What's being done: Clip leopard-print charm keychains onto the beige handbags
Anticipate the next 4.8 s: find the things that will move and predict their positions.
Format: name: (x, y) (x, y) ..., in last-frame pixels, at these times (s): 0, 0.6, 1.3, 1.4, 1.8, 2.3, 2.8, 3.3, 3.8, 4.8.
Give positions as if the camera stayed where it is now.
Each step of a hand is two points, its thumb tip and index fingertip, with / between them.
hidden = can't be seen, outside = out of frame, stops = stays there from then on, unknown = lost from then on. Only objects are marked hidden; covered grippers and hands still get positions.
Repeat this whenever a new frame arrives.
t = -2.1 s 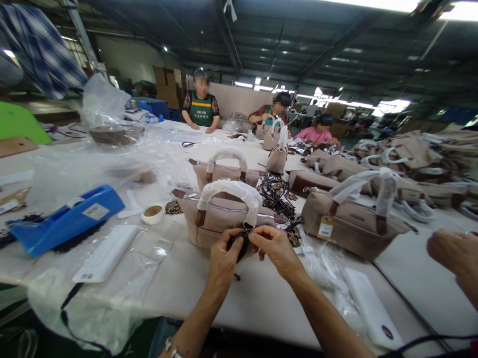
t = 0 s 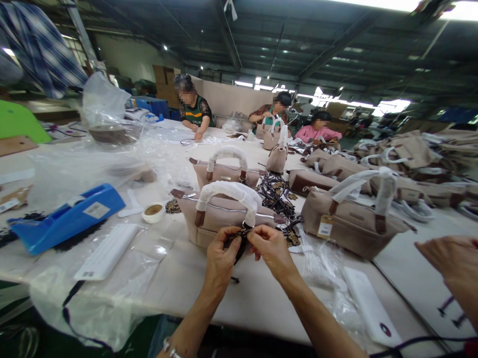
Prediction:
leopard-print charm keychain with black cord: (241, 245) (238, 250) (243, 249) (244, 249) (243, 249) (244, 246) (251, 241) (254, 242) (251, 237) (252, 241)
left hand: (239, 237)/(238, 232) (241, 235)/(242, 235) (243, 237)/(245, 234) (243, 236)/(245, 234) (242, 236)/(244, 234) (241, 236)/(244, 238) (238, 226)/(240, 232) (250, 228)/(244, 231) (244, 229)/(245, 219) (248, 229)/(252, 227)
right hand: (247, 233)/(249, 239) (246, 236)/(246, 241) (248, 233)/(250, 242) (248, 233)/(250, 242) (249, 233)/(250, 242) (249, 239)/(246, 239) (258, 226)/(256, 221) (251, 221)/(256, 223) (252, 222)/(258, 223) (255, 223)/(253, 227)

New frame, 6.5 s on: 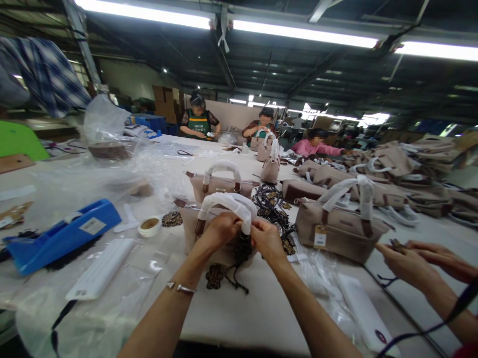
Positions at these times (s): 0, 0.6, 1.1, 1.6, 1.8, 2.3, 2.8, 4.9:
beige handbag with wrapped handles: (218, 233) (224, 225) (224, 225) (224, 225) (224, 225) (224, 225) (224, 225) (209, 217)
leopard-print charm keychain with black cord: (242, 249) (250, 250) (243, 242) (241, 245) (241, 246) (242, 246) (241, 248) (226, 231)
left hand: (241, 221)/(241, 223) (252, 238)/(257, 241) (241, 228)/(238, 233) (241, 230)/(237, 233) (242, 229)/(239, 233) (242, 230)/(239, 234) (243, 232)/(240, 237) (212, 237)/(215, 241)
right hand: (246, 223)/(246, 229) (258, 224)/(260, 231) (270, 219)/(270, 221) (247, 234)/(246, 230) (244, 233)/(247, 232) (244, 232)/(247, 230) (243, 235)/(247, 235) (238, 180)/(239, 167)

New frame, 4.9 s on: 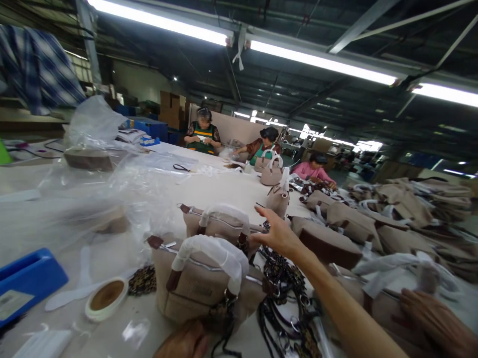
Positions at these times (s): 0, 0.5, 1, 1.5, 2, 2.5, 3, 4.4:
beige handbag with wrapped handles: (202, 288) (234, 222) (240, 209) (245, 199) stops
beige handbag with wrapped handles: (220, 231) (253, 210) (266, 205) stops
beige handbag with wrapped handles: (277, 201) (277, 201) (284, 196) (284, 198) (293, 193) (284, 188) (234, 295) (250, 333)
leopard-print charm keychain with black cord: (224, 316) (230, 233) (235, 215) (238, 202) (238, 202) (238, 202) hidden hidden
left hand: (203, 331)/(206, 337) (225, 235)/(228, 231) unknown
right hand: (250, 240)/(251, 215) (258, 194)/(253, 194) (274, 176)/(276, 174) (285, 200)/(294, 194) (305, 191)/(307, 185) (322, 205)/(322, 190) (287, 329)/(279, 294) outside

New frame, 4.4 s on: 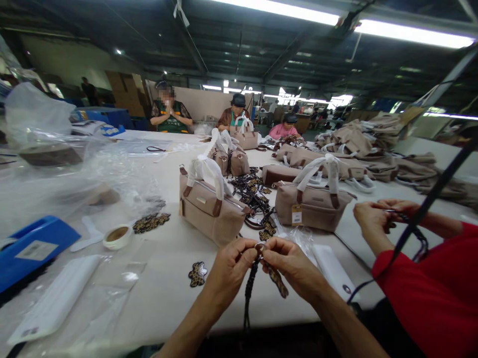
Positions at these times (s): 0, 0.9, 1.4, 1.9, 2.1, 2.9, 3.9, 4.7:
beige handbag with wrapped handles: (211, 212) (211, 212) (211, 212) (211, 212) (211, 212) (216, 219) (229, 228) (222, 228)
leopard-print charm keychain with black cord: (260, 266) (249, 274) (247, 275) (239, 289) (243, 284) (231, 244) (247, 236) (248, 237)
left hand: (257, 250)/(262, 249) (255, 259)/(256, 265) (249, 258)/(246, 259) (242, 253)/(238, 254) (238, 254)/(239, 253) (233, 211)/(230, 215) (249, 214)/(246, 219) (248, 218)/(247, 222)
right hand: (264, 251)/(267, 254) (264, 264)/(260, 268) (253, 260)/(254, 270) (245, 260)/(238, 272) (244, 262)/(239, 268) (240, 227)/(239, 233) (256, 221)/(257, 232) (254, 217)/(254, 230)

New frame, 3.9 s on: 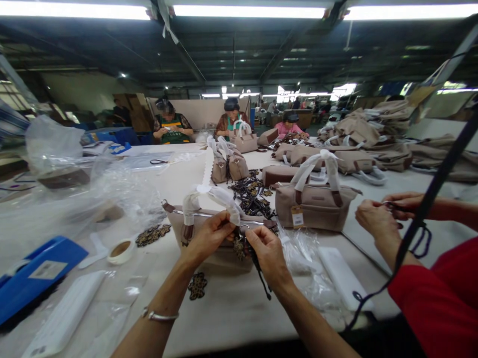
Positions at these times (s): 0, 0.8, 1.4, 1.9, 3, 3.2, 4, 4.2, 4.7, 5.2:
leopard-print charm keychain with black cord: (243, 245) (244, 245) (235, 251) (233, 253) (231, 249) stops
left hand: (238, 223)/(237, 227) (238, 226)/(238, 231) (237, 236)/(237, 234) (236, 234)/(236, 235) (231, 248)/(225, 239) (221, 261)/(216, 250) (275, 273)/(276, 271) (270, 296)/(271, 298) (260, 329)/(254, 332) (255, 316)/(251, 325)
right hand: (246, 229)/(250, 240) (245, 225)/(247, 238) (240, 234)/(243, 237) (235, 229)/(242, 235) (290, 266)/(287, 268) (287, 272)/(279, 267) (287, 267)/(279, 271) (290, 258)/(286, 266) (290, 254)/(286, 260) (261, 316)/(253, 300)

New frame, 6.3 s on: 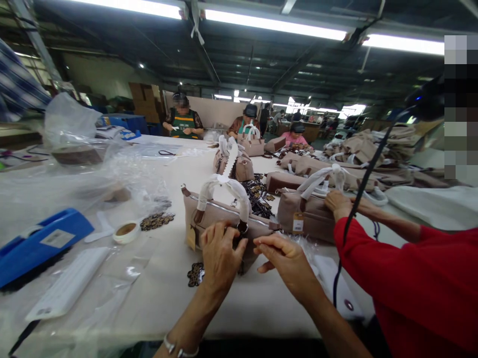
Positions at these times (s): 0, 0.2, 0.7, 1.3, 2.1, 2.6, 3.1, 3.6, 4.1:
leopard-print charm keychain with black cord: (239, 240) (239, 243) (239, 244) (238, 246) stops
left hand: (242, 238)/(239, 236) (236, 239)/(236, 238) (236, 244)/(237, 246) (233, 244)/(234, 244) (235, 243)/(237, 238) (228, 244)/(230, 244) (229, 246)/(231, 245) (242, 253)/(235, 244) (235, 246)/(235, 243)
right hand: (259, 246)/(254, 243) (252, 244)/(248, 240) (249, 244)/(243, 248) (249, 243)/(243, 247) (249, 242)/(243, 247) (249, 245)/(243, 247) (250, 240)/(244, 243) stops

